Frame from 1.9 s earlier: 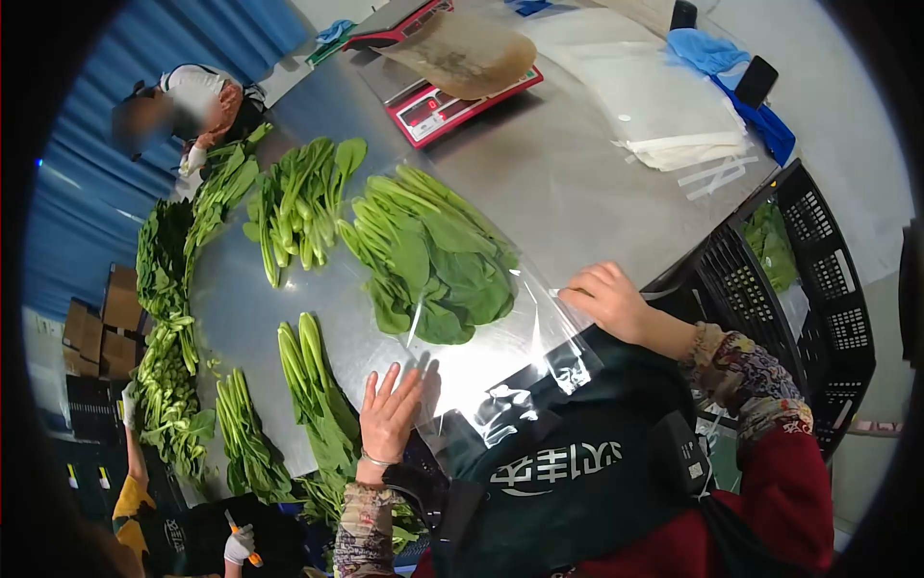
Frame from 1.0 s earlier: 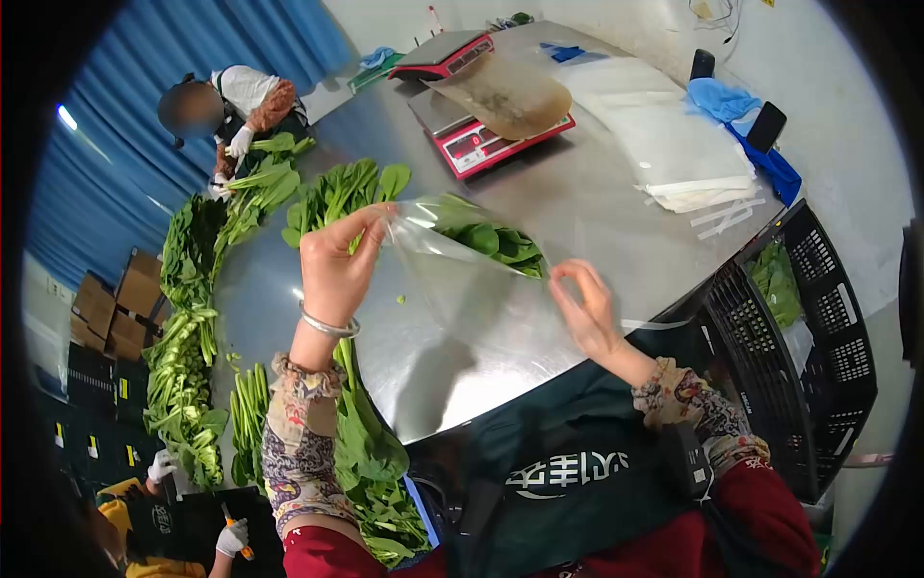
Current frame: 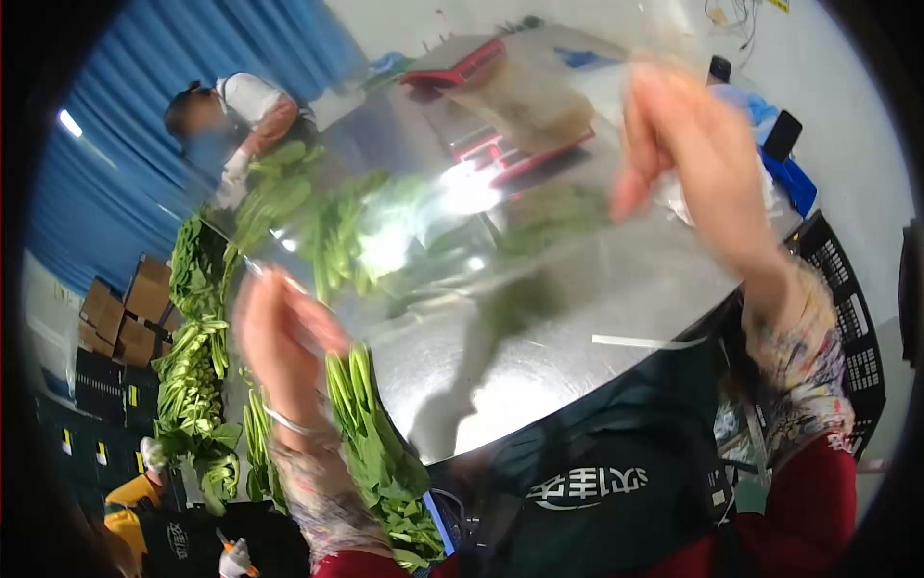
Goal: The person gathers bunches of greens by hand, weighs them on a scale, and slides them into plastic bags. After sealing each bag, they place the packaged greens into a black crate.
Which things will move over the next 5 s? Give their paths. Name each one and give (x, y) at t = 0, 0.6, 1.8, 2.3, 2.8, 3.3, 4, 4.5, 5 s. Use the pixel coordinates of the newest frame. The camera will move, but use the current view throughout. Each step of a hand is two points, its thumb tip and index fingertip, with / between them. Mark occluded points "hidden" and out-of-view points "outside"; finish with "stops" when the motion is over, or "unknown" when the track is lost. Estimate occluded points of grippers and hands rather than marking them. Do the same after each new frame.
clear bag of leafy greens: (498, 231) (532, 319) (554, 199) (820, 303) (802, 314) stops
bunch of leafy greens: (375, 433) (375, 433) (375, 433) (375, 433) (375, 433) (322, 288) (340, 206) (336, 210) (338, 93)
left hand: (272, 276)/(295, 286) (461, 401)/(465, 405) (437, 327)/(439, 302) (665, 298)/(658, 265) (403, 356)/(344, 346) (350, 293)/(360, 279) (325, 236)/(308, 243) (342, 244)/(334, 249) (351, 159)/(328, 141)
right hand: (638, 82)/(641, 143) (619, 328)/(621, 356) (643, 193)/(639, 189) (846, 334)/(845, 336) (739, 253)/(729, 245) (405, 279)/(384, 226) (348, 215)/(361, 215) (341, 227)/(359, 225) (361, 151)/(368, 131)

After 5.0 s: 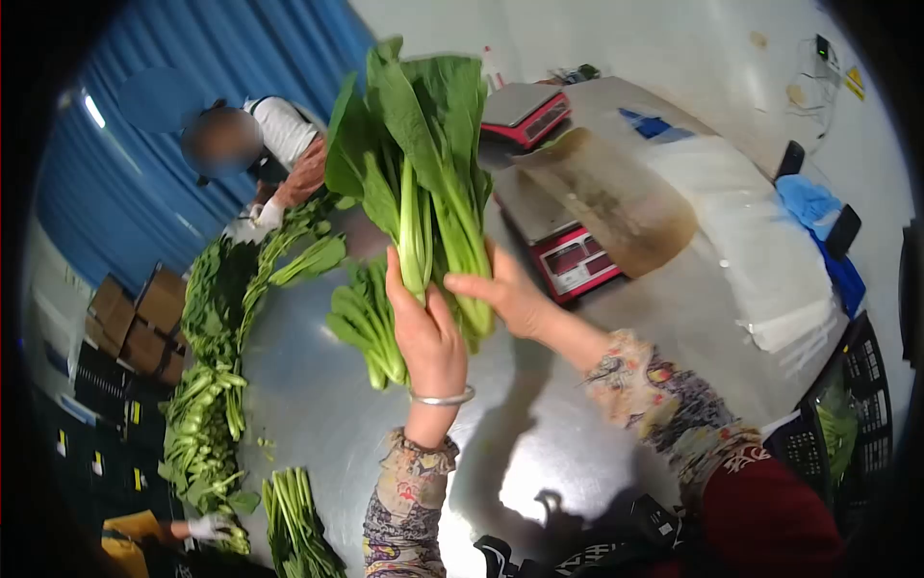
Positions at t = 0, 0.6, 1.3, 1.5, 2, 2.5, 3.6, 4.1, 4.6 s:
bunch of leafy greens: (422, 188) (585, 165) (591, 192) (586, 288) (617, 403) (828, 407) (773, 443) (805, 397) (819, 340)
curved brown plastic sheet: (609, 199) (609, 199) (611, 255) (552, 401) (575, 444) (817, 396) (772, 421) (792, 415) hidden
clear plastic bag: hidden hidden hidden hidden hidden hidden (757, 399) (784, 402) (826, 344)
left hand: (433, 287)/(398, 253) (613, 203)/(597, 205) (553, 204)/(542, 206) (555, 315)/(530, 310) (571, 469)/(562, 437) (735, 430)/(738, 416) (749, 435)/(745, 408) (777, 420)/(790, 398) (715, 430)/(764, 414)
right hand: (450, 281)/(451, 236) (592, 177)/(607, 172) (632, 192)/(633, 200) (594, 350)/(598, 345) (612, 433)/(555, 431) (824, 465)/(850, 410) (766, 489)/(793, 444) (828, 424)/(839, 369) (867, 350)/(869, 322)

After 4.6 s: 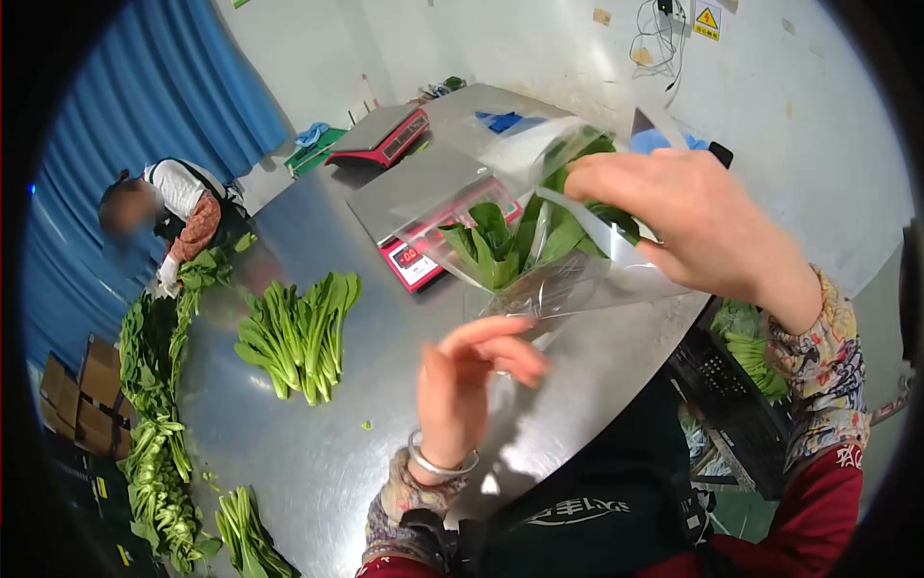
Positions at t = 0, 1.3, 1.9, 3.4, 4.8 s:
bunch of leafy greens: (534, 231) (613, 282) (553, 286) (578, 320) (578, 317)
curved brown plastic sheet: hidden hidden (448, 162) (438, 185) (438, 185)
clear plastic bag: (541, 231) (608, 227) (564, 309) (592, 366) (591, 369)
thin white backing strip: (595, 228) hidden hidden (631, 451) (664, 446)
left hand: (448, 331)/(516, 316) (573, 225)/(565, 198) (558, 356)/(568, 309) (573, 443)/(560, 466) (556, 464)/(555, 474)

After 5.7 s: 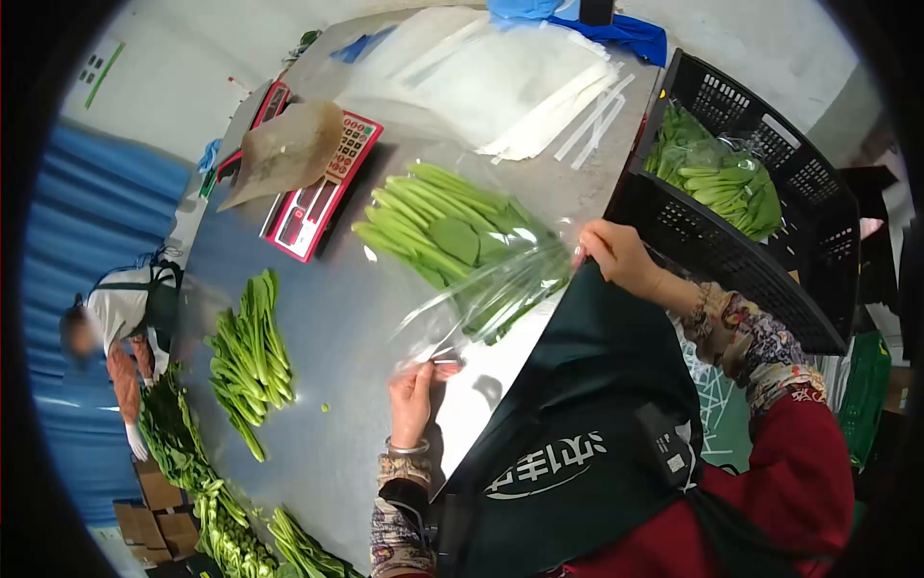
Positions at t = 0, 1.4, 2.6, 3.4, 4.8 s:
clear bag of leafy greens: (729, 188) (729, 188) (744, 201) (737, 230) (709, 180)
bunch of leafy greens: (462, 246) (480, 264) hidden hidden (432, 292)
clear plastic bag: (465, 263) (492, 276) hidden hidden (432, 300)
left hand: (430, 364)/(443, 358) (475, 310)/(437, 274) (691, 166)/(679, 138) (691, 177)/(687, 178) (331, 342)/(325, 329)
right hand: (587, 239)/(585, 248) (547, 259)/(506, 242) (784, 203)/(772, 195) (772, 219)/(762, 214) (549, 243)/(524, 253)

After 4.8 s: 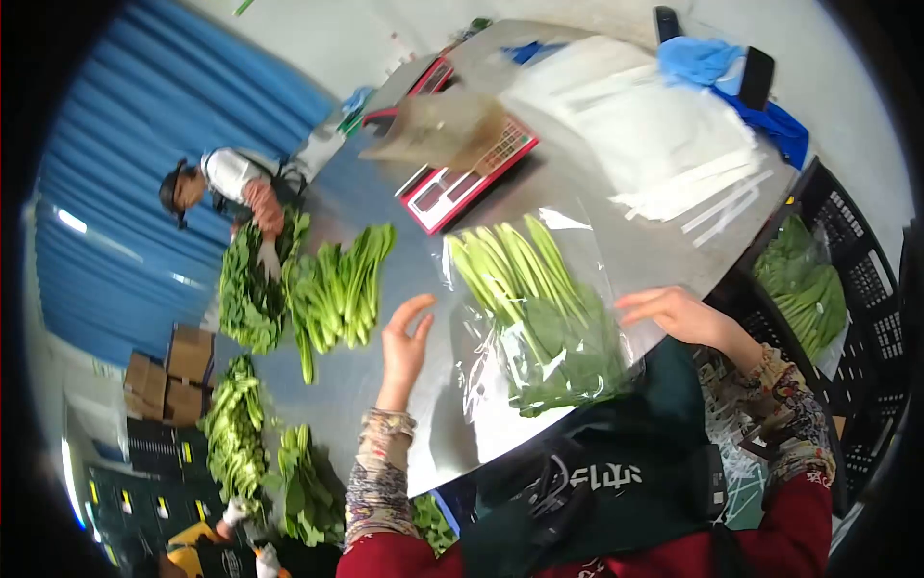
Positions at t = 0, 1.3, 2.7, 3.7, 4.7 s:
bunch of leafy greens: (537, 311) (484, 343) (468, 338) (374, 432) (559, 314)
clear plastic bag: (534, 318) (481, 363) (475, 361) (279, 387) (558, 341)
left hand: (430, 316)/(430, 303) (423, 382)/(430, 385) (452, 503)/(450, 492) (148, 376)/(156, 353) (480, 387)/(487, 390)
right hand: (649, 309)/(626, 309) (441, 323)/(440, 300) (500, 242)/(504, 232) (338, 35)/(372, 64) (664, 360)/(657, 378)

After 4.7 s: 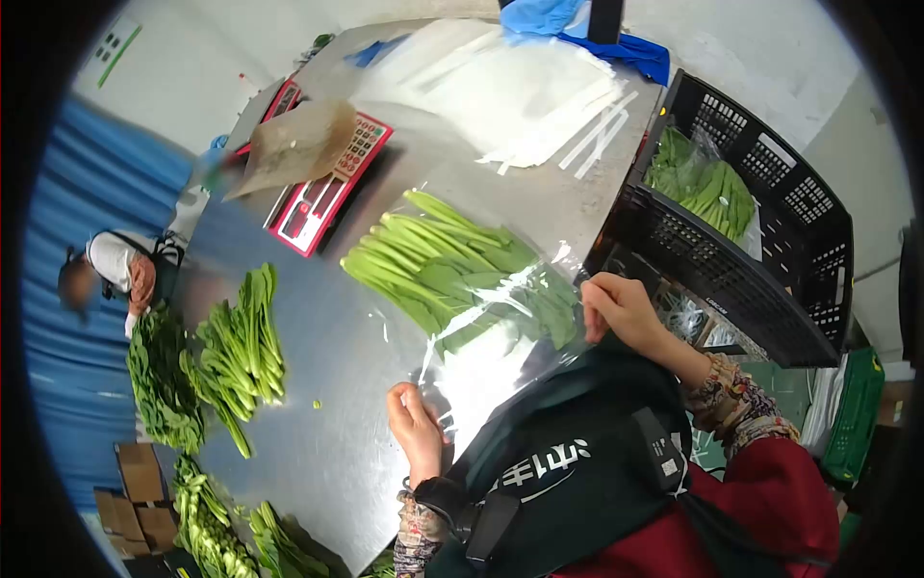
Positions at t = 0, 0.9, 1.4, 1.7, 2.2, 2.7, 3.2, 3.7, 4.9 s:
bunch of leafy greens: (459, 277) (469, 270) (475, 268) (649, 99) (742, 203) hidden hidden hidden hidden
bunch of leafy greens: (241, 351) (241, 351) (241, 351) (241, 351) (241, 351) (241, 351) (240, 345) (205, 283) (259, 160)
clear plastic bag: (469, 306) (487, 283) (488, 279) (640, 63) (739, 196) hidden hidden hidden hidden
left hand: (409, 389)/(417, 390) (462, 363)/(430, 332) (452, 365)/(422, 334) (398, 361)/(400, 331) (418, 337)/(429, 317) (253, 418)/(252, 417) (229, 373)/(231, 380) (199, 288)/(202, 284) (321, 337)/(305, 327)
right hand: (588, 287)/(587, 308) (540, 279)/(539, 229) (506, 279)/(475, 269) (696, 53)/(671, 55) (803, 195)/(796, 188) (625, 130)/(614, 130) (231, 341)/(252, 323) (203, 278)/(207, 275) (264, 146)/(276, 142)

